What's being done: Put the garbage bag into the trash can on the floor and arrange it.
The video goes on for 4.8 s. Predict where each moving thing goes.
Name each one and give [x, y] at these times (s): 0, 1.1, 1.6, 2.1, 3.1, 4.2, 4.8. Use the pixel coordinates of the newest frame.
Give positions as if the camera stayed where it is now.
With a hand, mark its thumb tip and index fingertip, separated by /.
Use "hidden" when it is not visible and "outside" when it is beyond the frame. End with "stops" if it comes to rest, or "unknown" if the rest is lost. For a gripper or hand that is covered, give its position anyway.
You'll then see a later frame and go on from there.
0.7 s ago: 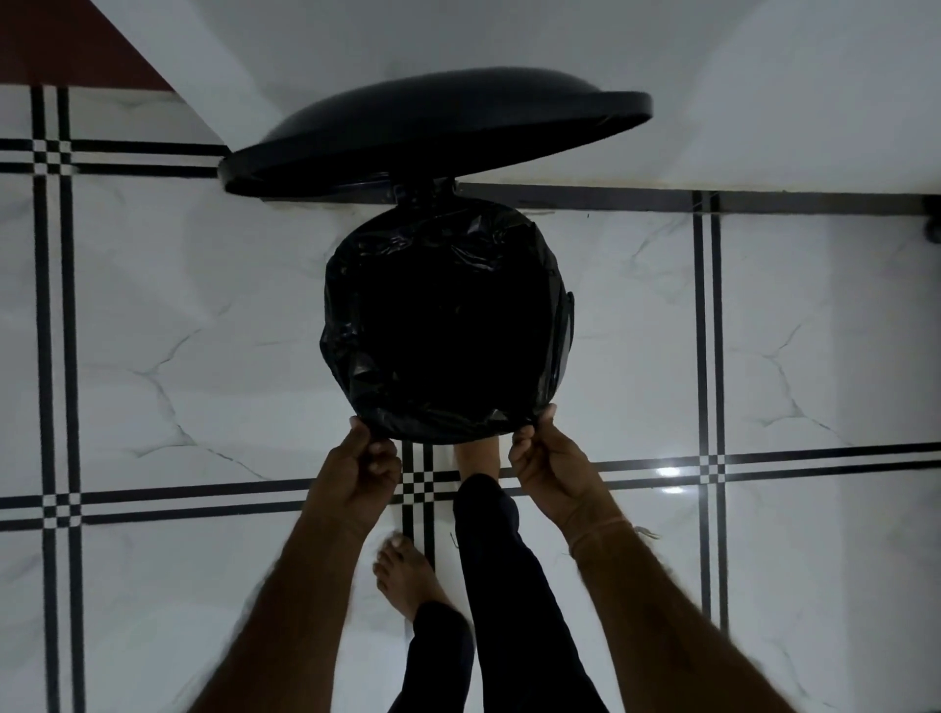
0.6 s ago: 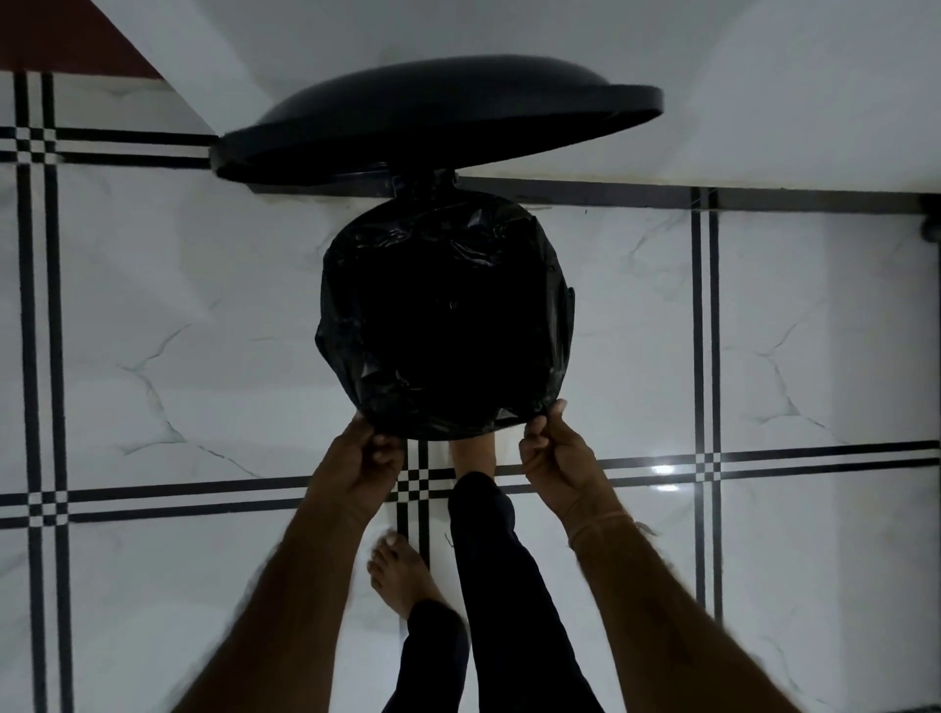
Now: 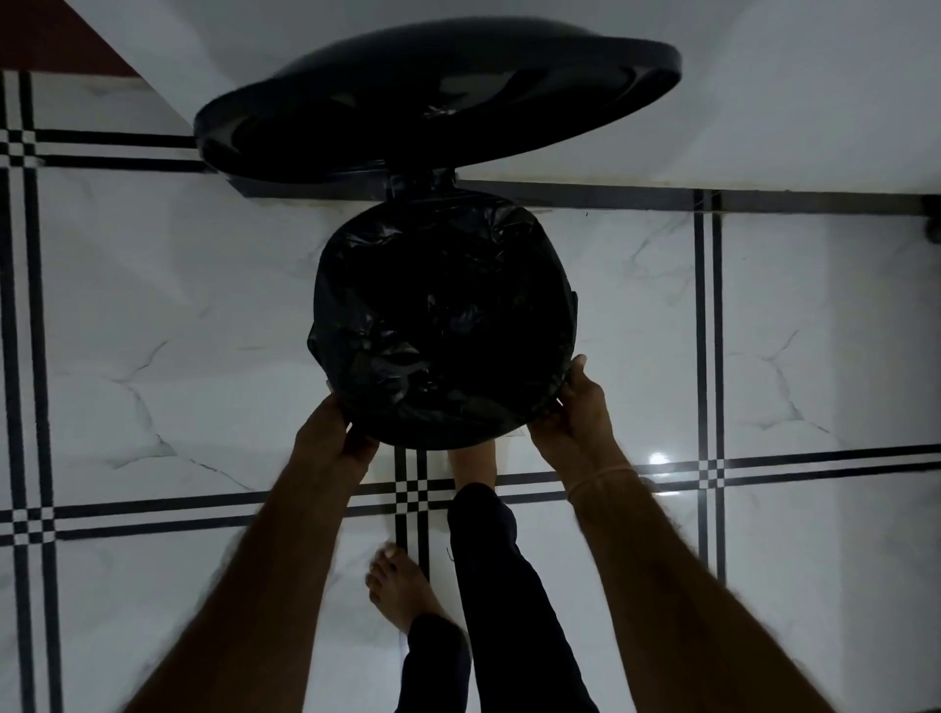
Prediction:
left hand: [365, 389]/[366, 387] [324, 361]/[353, 368] unknown
right hand: [572, 356]/[535, 353] [422, 331]/[422, 317] unknown

